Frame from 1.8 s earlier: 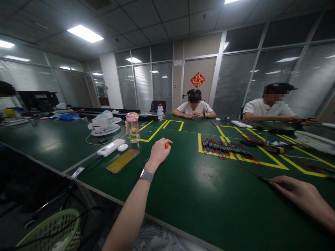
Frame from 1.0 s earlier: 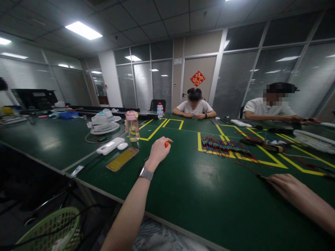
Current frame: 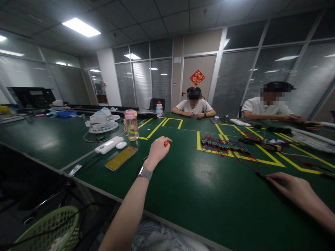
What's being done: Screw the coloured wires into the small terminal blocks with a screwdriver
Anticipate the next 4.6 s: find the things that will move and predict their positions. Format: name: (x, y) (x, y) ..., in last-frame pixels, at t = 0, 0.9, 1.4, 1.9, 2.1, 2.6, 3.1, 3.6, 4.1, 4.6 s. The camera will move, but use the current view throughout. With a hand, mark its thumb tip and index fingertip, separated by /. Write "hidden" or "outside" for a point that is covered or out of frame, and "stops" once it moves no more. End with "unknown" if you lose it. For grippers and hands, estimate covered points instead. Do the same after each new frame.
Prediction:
small terminal block with wires: (261, 175) (260, 174) (261, 174) (261, 175) (261, 175) (263, 176) (263, 176) (263, 176) (264, 176) (275, 173)
right hand: (268, 179)/(266, 179) (268, 178)/(267, 178) (267, 177)/(267, 177) (267, 178)/(266, 178) (267, 178)/(267, 177) (269, 178)/(268, 178) (269, 178)/(270, 178) (270, 182)/(269, 180) (272, 183)/(270, 183) (284, 181)/(280, 178)

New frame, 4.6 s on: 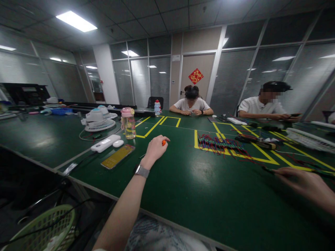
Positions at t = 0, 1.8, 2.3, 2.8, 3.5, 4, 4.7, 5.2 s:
orange and black screwdriver: (163, 143) (164, 144) (164, 144) (165, 144) (165, 144) (165, 145) (158, 139) (167, 150)
small terminal block with wires: (269, 170) (241, 148) (243, 150) (240, 149) (235, 148) stops
small terminal block with wires: hidden (198, 140) (198, 140) (198, 140) (197, 140) (188, 141) (170, 166) (171, 166)
left hand: (165, 143)/(169, 142) (166, 143)/(170, 143) (166, 143)/(170, 143) (166, 143)/(170, 143) (167, 143)/(171, 143) (167, 143)/(171, 144) (165, 131)/(170, 135) (166, 131)/(165, 142)
right hand: (277, 177)/(273, 175) (243, 146)/(242, 149) (243, 147)/(244, 151) (218, 137)/(215, 137) (200, 139)/(197, 139) (188, 140)/(191, 142) (175, 169)/(171, 169) (174, 170)/(173, 169)

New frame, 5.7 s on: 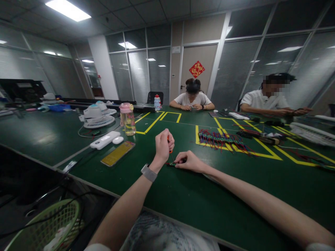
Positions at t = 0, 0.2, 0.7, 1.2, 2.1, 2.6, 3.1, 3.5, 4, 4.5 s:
orange and black screwdriver: (170, 149) (170, 150) (171, 149) (175, 144) (175, 145) (175, 144) (175, 145) (174, 146) stops
left hand: (169, 129)/(169, 140) (169, 129)/(169, 140) (169, 129)/(170, 139) (176, 130)/(180, 135) (178, 133)/(182, 131) (178, 133)/(183, 129) (180, 134)/(183, 131) (178, 133)/(181, 132) stops

